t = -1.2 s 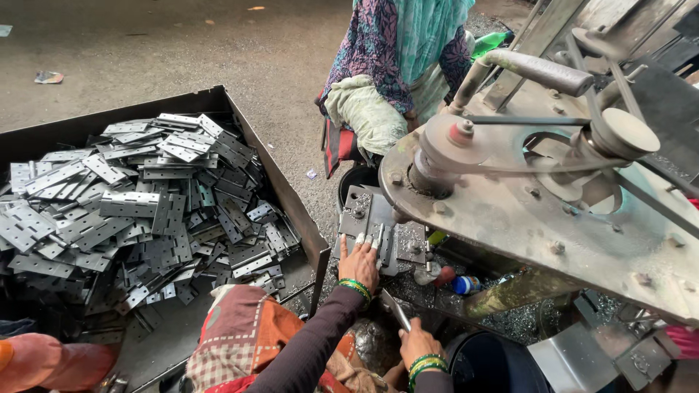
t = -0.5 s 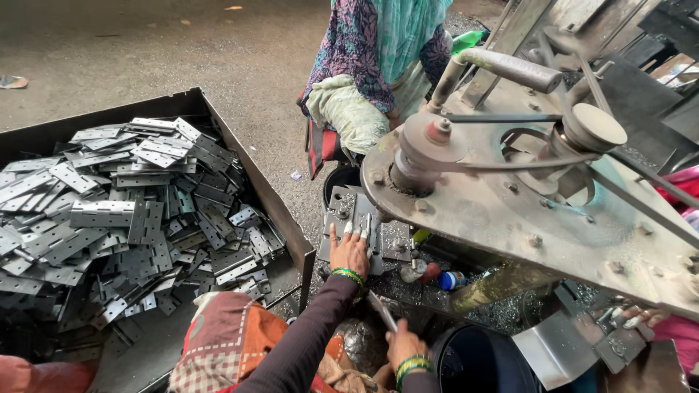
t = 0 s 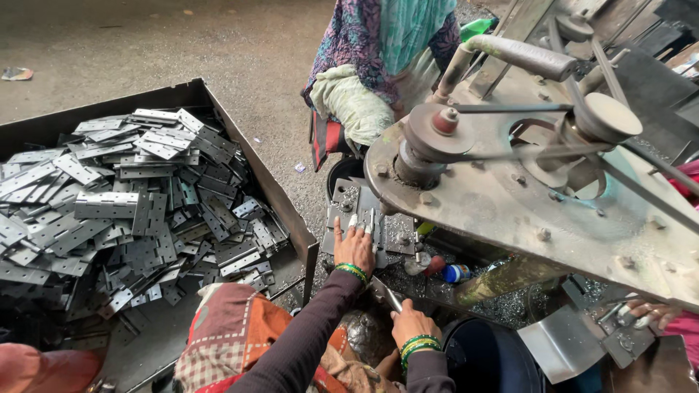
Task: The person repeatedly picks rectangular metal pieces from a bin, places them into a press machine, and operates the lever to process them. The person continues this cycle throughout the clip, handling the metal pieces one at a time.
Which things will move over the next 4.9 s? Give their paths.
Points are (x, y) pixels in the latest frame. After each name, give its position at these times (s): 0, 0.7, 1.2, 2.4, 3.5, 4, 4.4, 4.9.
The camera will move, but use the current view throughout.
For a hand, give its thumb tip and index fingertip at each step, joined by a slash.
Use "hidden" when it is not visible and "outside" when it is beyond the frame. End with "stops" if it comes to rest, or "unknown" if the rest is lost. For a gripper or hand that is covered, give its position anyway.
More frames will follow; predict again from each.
steel hinge with holes: (369, 224) (366, 225) (364, 219) (363, 213) (367, 206) (364, 209) hidden hidden
metal machine lever: (392, 300) (391, 303) (390, 298) (384, 309) (382, 313) (391, 308) (388, 308) (384, 300)
left hand: (365, 246)/(362, 235) (363, 248)/(360, 236) (358, 240)/(360, 226) (358, 233)/(359, 223) (357, 224)/(363, 216) (363, 237)/(363, 219) (337, 272)/(343, 254) (235, 239)/(231, 232)

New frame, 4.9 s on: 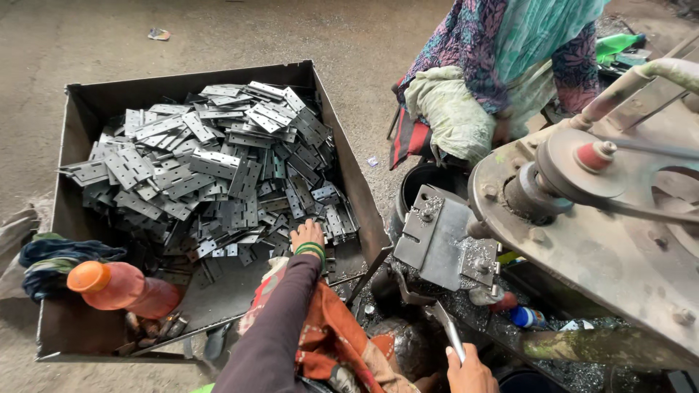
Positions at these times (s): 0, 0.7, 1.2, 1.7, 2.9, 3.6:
steel hinge with holes: hidden (390, 280) (444, 281) (447, 263) (449, 272) (447, 265)
metal machine lever: (451, 332) (450, 347) (451, 350) (457, 339) (457, 339) (450, 347)
left hand: (319, 229)/(317, 221) (377, 284)/(394, 275) (432, 297)/(433, 282) (449, 294)/(439, 261) (444, 294)/(443, 260) (447, 286)/(444, 256)
right hand: (449, 351)/(461, 347) (448, 362)/(460, 364) (448, 367)/(460, 367) (452, 353)/(466, 358) (457, 352)/(468, 356) (442, 366)/(456, 369)

